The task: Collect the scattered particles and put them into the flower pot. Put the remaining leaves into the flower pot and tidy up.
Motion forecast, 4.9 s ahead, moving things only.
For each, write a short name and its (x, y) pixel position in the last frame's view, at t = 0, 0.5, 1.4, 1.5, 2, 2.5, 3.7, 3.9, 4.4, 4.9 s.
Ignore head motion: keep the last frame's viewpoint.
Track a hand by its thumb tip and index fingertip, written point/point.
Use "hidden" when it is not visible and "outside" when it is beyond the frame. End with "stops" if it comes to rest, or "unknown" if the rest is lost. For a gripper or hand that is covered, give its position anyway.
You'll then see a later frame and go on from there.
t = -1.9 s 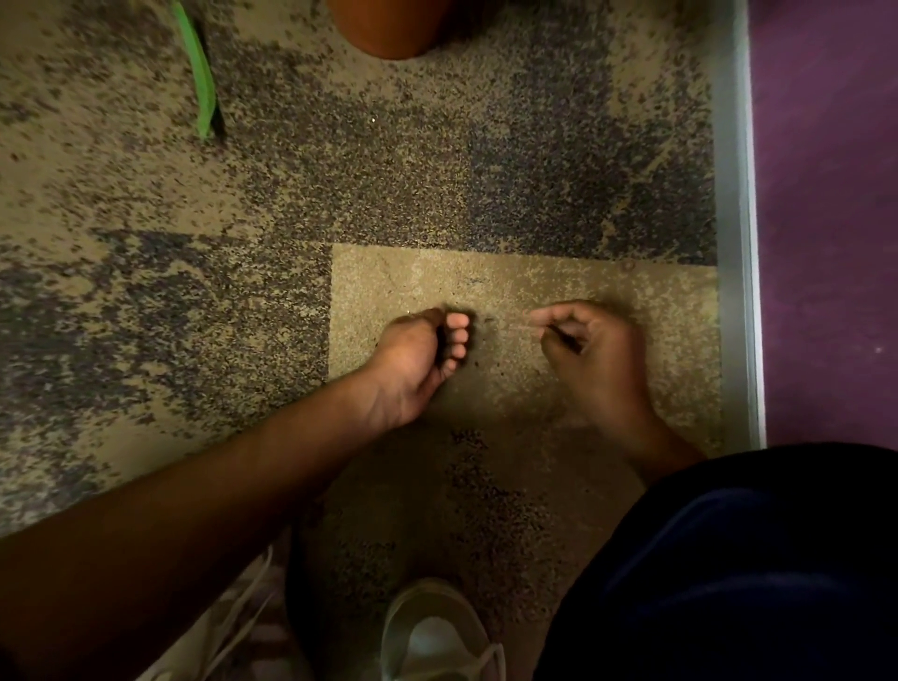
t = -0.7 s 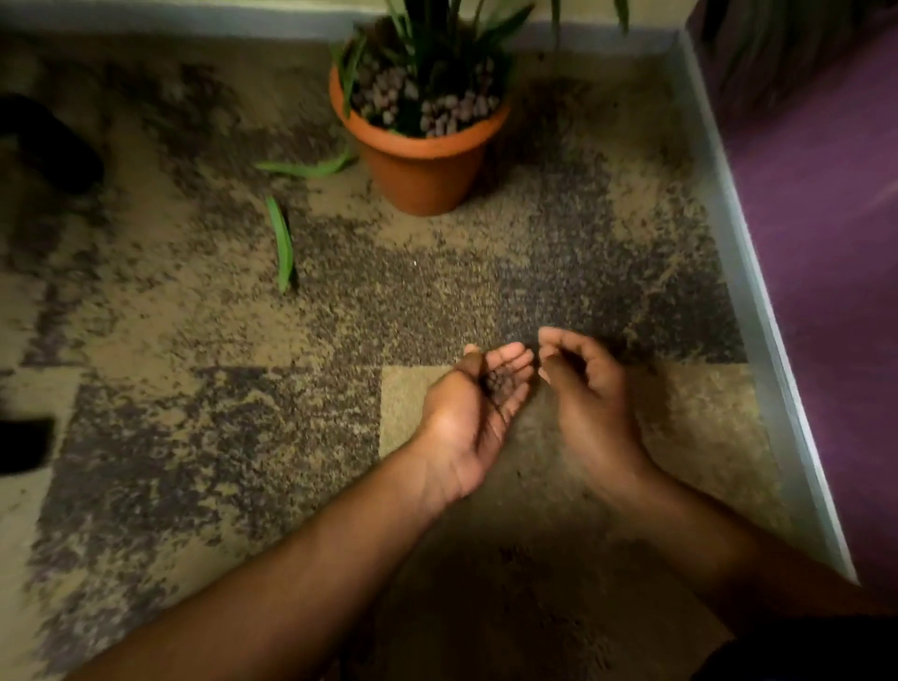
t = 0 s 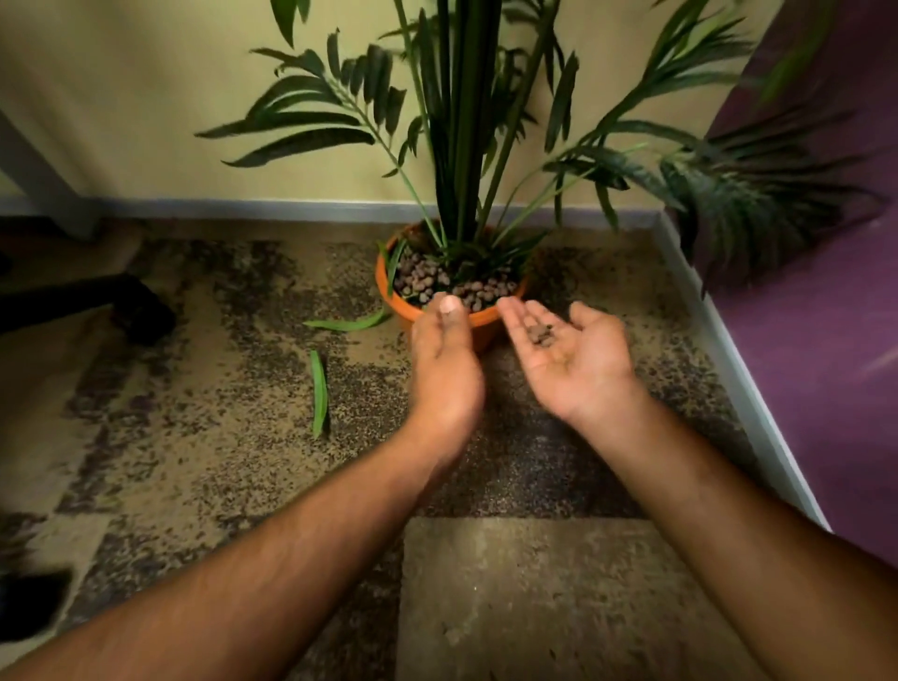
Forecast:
long green leaf: (320, 393) (320, 393) (320, 393) (320, 389) (326, 386) (325, 387) (329, 402) (330, 390) (330, 404) (353, 378)
curved green leaf: (349, 324) (349, 324) (349, 324) (349, 324) (349, 324) (349, 320) (313, 385) (316, 378) (338, 398) (358, 359)
left hand: (447, 298)/(450, 289) (370, 356)/(362, 359) (351, 421)/(328, 406) (345, 420)/(317, 402) (325, 425)/(303, 430) (320, 425)/(306, 427) (264, 384)/(301, 393) (279, 387)/(302, 393) (332, 410)/(341, 411) (358, 388)/(356, 389)
right hand: (565, 306)/(521, 306) (561, 155)/(491, 202) (595, 218)/(532, 232) (597, 236)/(540, 242) (404, 382)/(398, 396) (363, 363)/(348, 321) (342, 381)/(326, 385) (348, 389)/(333, 396) (360, 413)/(352, 410) (387, 393)/(381, 372)

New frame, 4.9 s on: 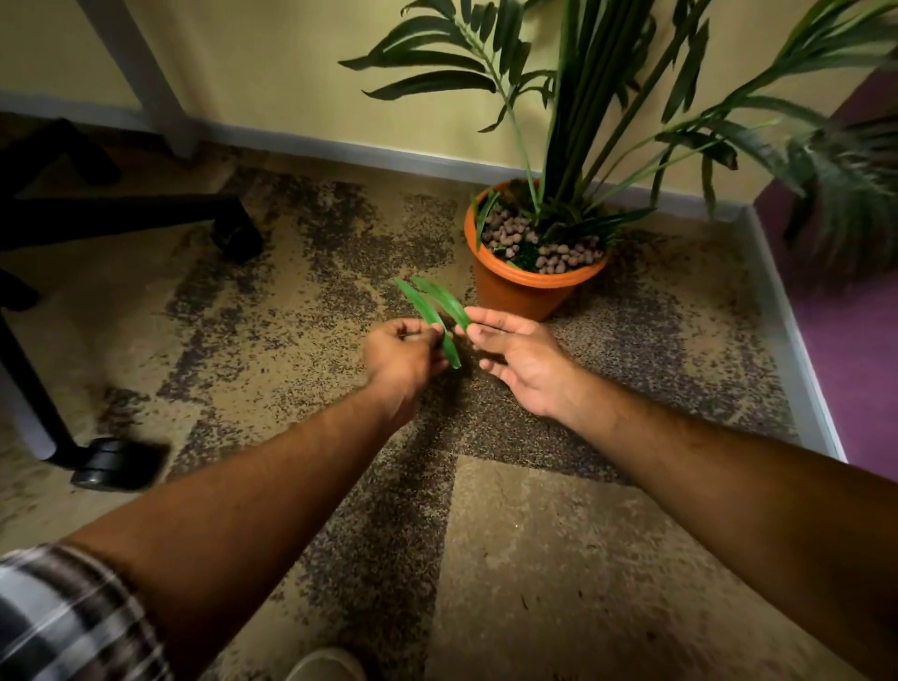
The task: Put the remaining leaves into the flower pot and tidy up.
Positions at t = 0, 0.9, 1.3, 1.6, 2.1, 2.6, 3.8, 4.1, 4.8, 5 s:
long green leaf: (432, 319) (456, 187) (499, 133) (495, 130) (516, 162) (513, 174) stops
curved green leaf: (445, 300) (455, 170) (501, 121) (499, 117) (516, 137) (508, 158) stops
left hand: (435, 329)/(436, 329) (480, 209)/(474, 209) (537, 148)/(522, 150) (529, 149)/(517, 151) (538, 177)/(521, 175) (531, 201)/(515, 194) (433, 246)/(445, 258) (394, 283)/(397, 283) (447, 269)/(442, 232) (436, 255)/(433, 248)
right hand: (465, 336)/(462, 316) (520, 408)/(534, 388) (541, 458)/(551, 386) (542, 460)/(551, 387) (540, 459)/(554, 384) (542, 460)/(551, 386) (602, 282)/(582, 271) (524, 355)/(550, 325) (495, 400)/(541, 327) (496, 401)/(540, 326)

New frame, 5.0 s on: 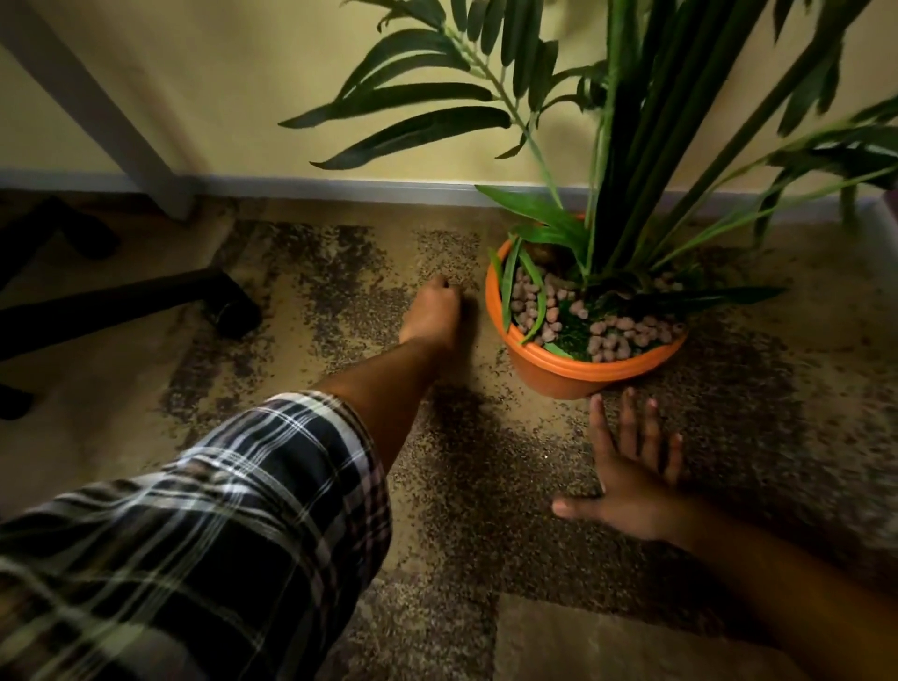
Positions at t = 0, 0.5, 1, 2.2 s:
left hand: (457, 308)/(454, 299) (375, 281)/(375, 275) (378, 288)/(387, 295) (468, 302)/(480, 285)
right hand: (545, 512)/(596, 399) (542, 515)/(594, 401) (546, 516)/(595, 398) (663, 384)/(649, 367)

